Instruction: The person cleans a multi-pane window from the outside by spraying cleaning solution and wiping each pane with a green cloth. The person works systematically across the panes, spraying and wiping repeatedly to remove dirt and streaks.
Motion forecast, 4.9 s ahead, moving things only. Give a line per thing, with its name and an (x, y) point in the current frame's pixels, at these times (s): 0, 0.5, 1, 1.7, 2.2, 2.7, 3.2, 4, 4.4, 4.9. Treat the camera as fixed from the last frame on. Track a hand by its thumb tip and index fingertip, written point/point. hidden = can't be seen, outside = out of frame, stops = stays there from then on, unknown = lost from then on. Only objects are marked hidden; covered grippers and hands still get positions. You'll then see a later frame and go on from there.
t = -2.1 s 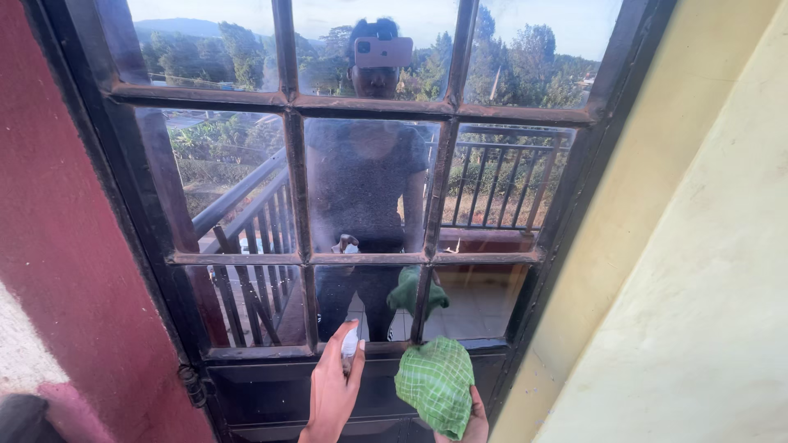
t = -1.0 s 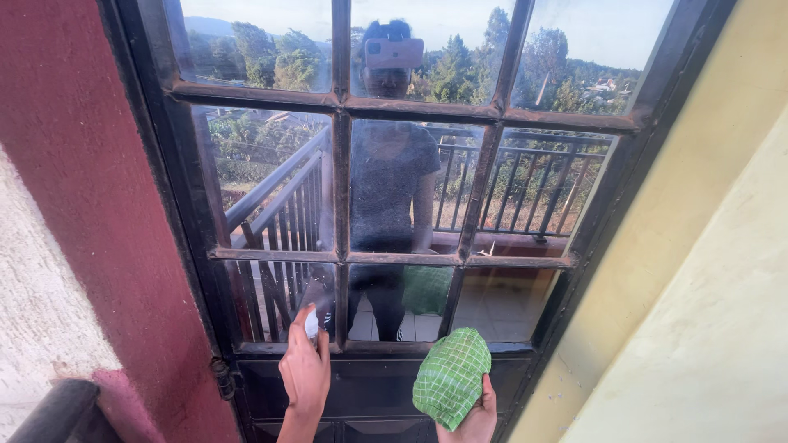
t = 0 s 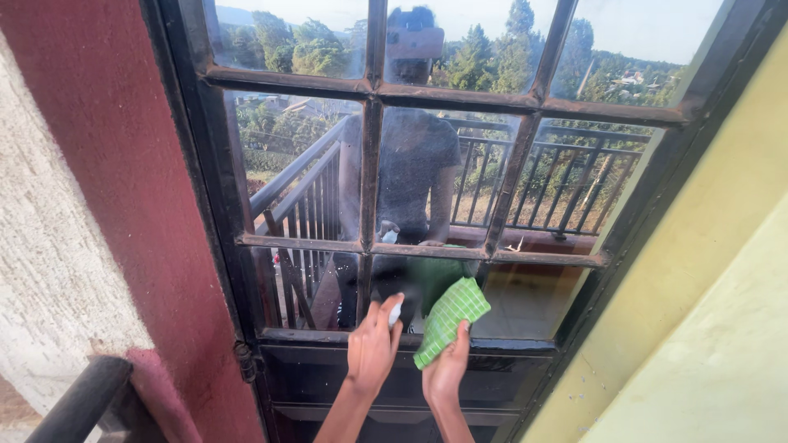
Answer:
small white spray bottle: (394, 316) (367, 299) (362, 305) (352, 305) (340, 309) (351, 313) (338, 312) (337, 312) (341, 311) (330, 311)
green checked cloth: (451, 319) (402, 288) (404, 312) (462, 311) (383, 350) (453, 353) (411, 351) (396, 285) (418, 290) (463, 308)
left hand: (397, 321)/(397, 295) (377, 300)/(370, 276) (369, 307)/(363, 282) (357, 306)/(353, 280) (346, 312)/(341, 286) (355, 313)/(352, 288) (345, 314)/(338, 288) (345, 312)/(338, 285) (347, 311)/(341, 285) (337, 313)/(326, 288)
right hand: (467, 328)/(449, 310) (374, 312)/(378, 282) (378, 333)/(380, 317) (435, 309)/(453, 307) (345, 368)/(373, 341) (424, 353)/(438, 346) (381, 357)/(397, 338) (365, 291)/(378, 264) (387, 290)/(408, 268) (457, 312)/(457, 313)

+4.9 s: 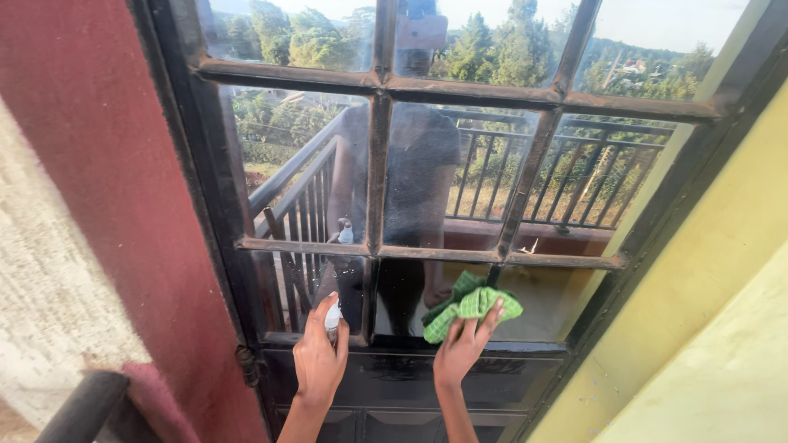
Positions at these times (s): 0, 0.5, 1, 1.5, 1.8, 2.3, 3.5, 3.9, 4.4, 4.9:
small white spray bottle: (332, 319) (280, 330) (235, 331) (244, 319) (238, 318) (245, 331) (303, 370) (276, 367) (256, 369) (258, 368)
green checked cloth: (470, 311) (427, 338) (387, 348) (374, 354) (363, 358) (363, 356) (344, 306) (294, 286) (302, 332) (288, 281)
left hand: (340, 320)/(329, 294) (292, 325)/(276, 304) (243, 329)/(224, 306) (259, 318)/(246, 294) (250, 317)/(237, 290) (255, 329)/(242, 307) (306, 378)/(310, 348) (283, 371)/(279, 341) (266, 372)/(258, 343) (270, 369)/(259, 340)
right hand: (464, 316)/(464, 317) (433, 343)/(440, 322) (391, 354)/(396, 329) (380, 361)/(386, 336) (369, 366)/(374, 339) (369, 364)/(373, 337) (341, 317)/(339, 315) (277, 296)/(276, 267) (292, 348)/(269, 325) (284, 287)/(268, 256)

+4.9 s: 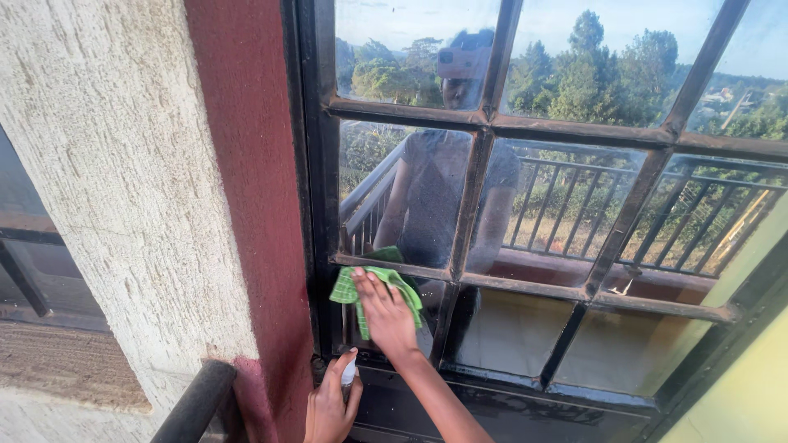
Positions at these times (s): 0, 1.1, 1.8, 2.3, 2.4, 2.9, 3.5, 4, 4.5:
small white spray bottle: (347, 377) (354, 385) (345, 367) (318, 386) (319, 391) (348, 385) (328, 397) (379, 388) (393, 386)
green checked cloth: (376, 297) (446, 318) (377, 306) (367, 363) (379, 372) (434, 384) (367, 372) (431, 383) (435, 339)
left hand: (356, 379)/(350, 350) (360, 385)/(357, 358) (355, 369)/(348, 339) (329, 384)/(319, 359) (330, 388)/(319, 365) (358, 385)/(347, 360) (338, 395)/(331, 370) (388, 391)/(382, 361) (401, 388)/(395, 359)
right hand: (371, 302)/(360, 272) (438, 324)/(446, 291) (366, 310)/(367, 277) (355, 376)/(347, 345) (377, 382)/(363, 351) (436, 392)/(424, 361) (361, 383)/(358, 353) (428, 381)/(437, 355) (435, 333)/(442, 317)

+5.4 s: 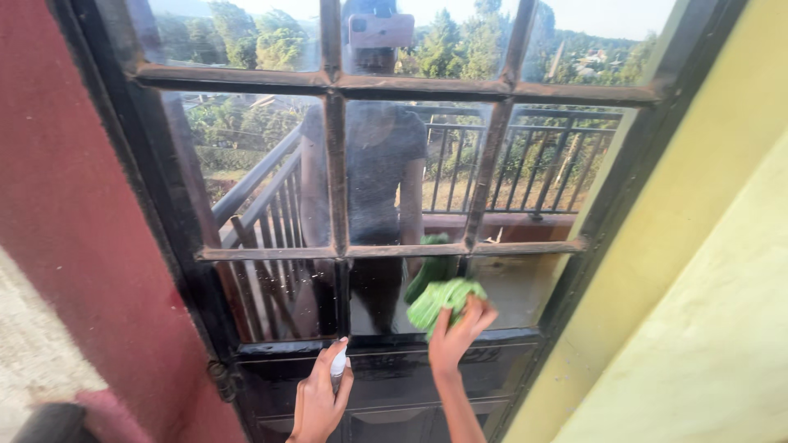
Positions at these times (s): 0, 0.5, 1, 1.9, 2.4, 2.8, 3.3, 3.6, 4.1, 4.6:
small white spray bottle: (337, 367) (377, 348) (392, 356) (440, 350) (498, 219) (520, 235) (536, 265) (509, 236) (501, 259) (478, 233)
green checked cloth: (443, 304) (448, 331) (434, 351) (546, 302) (600, 254) (601, 272) (616, 274) (614, 269) (541, 170) (506, 223)
left hand: (347, 368)/(340, 340) (386, 346)/(379, 322) (400, 354)/(395, 329) (447, 350)/(444, 321) (505, 220)/(507, 189) (525, 237)/(533, 204) (539, 268)/(550, 237) (516, 242)/(519, 210) (505, 256)/(508, 223) (488, 232)/(486, 197)
right hand: (447, 305)/(469, 292) (444, 334)/(457, 320) (436, 343)/(447, 341) (560, 295)/(579, 288) (621, 252)/(629, 238) (620, 266)/(630, 251) (631, 273)/(645, 256) (628, 268)/(641, 252) (502, 157)/(535, 122) (463, 236)/(470, 204)

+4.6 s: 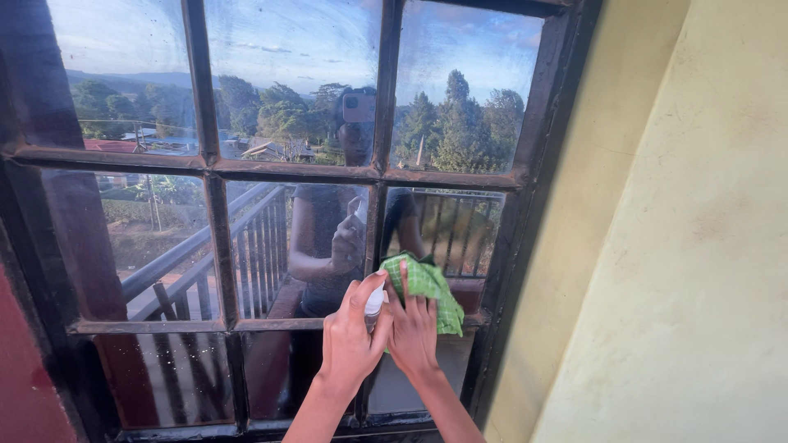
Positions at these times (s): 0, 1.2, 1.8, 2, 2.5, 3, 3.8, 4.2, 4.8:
small white spray bottle: (373, 304) (391, 314) (403, 317) (397, 316) (374, 307) (374, 323) (347, 341) (399, 347) (462, 354)
green checked cloth: (422, 293) (477, 301) (497, 239) (474, 237) (415, 251) (424, 328) (399, 343) (498, 347) (507, 373)
left hand: (387, 303)/(378, 270) (402, 311)/(393, 281) (413, 315)/(406, 283) (408, 313)/(400, 281) (388, 301)/(376, 274) (388, 315)/(375, 289) (359, 336)/(347, 309) (409, 348)/(406, 316) (464, 362)/(472, 330)
right hand: (381, 305)/(387, 275) (450, 294)/(479, 272) (470, 224)/(492, 194) (450, 221)/(476, 194) (376, 246)/(394, 213) (393, 351)/(391, 322) (388, 355)/(386, 320) (484, 356)/(488, 319) (523, 373)/(533, 354)

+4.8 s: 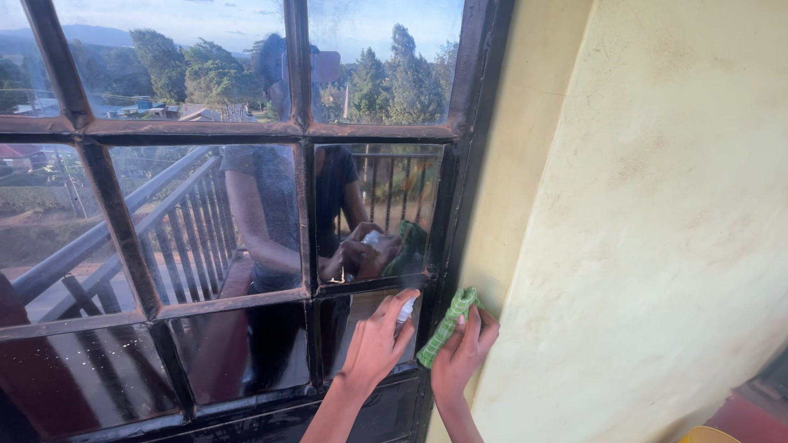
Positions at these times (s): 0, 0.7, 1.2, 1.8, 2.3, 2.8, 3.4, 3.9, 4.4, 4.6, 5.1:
small white spray bottle: (404, 313) (326, 315) (293, 323) (336, 318) (412, 299) (363, 301) (295, 313) (275, 326) (230, 328) (210, 326) (218, 287)
green checked cloth: (448, 325) (368, 313) (359, 357) (372, 369) (420, 375) (434, 306) (382, 309) (318, 343) (284, 289) (296, 274) (308, 215)
left hand: (407, 319)/(412, 289) (337, 317)/(331, 286) (303, 321)/(296, 292) (341, 325)/(342, 292) (416, 309)/(419, 279) (374, 303)/(365, 271) (306, 311)/(294, 278) (288, 324)/(273, 292) (248, 325)/(226, 293) (227, 321)/(207, 288) (234, 283)/(216, 248)
right hand: (463, 323)/(471, 304) (353, 298)/(355, 289) (366, 345)/(359, 323) (383, 355)/(381, 339) (433, 362)/(432, 346) (436, 303)/(435, 281) (371, 318)/(368, 281) (330, 305)/(324, 292) (265, 302)/(274, 267) (276, 281)/(291, 248) (288, 219)/(309, 186)

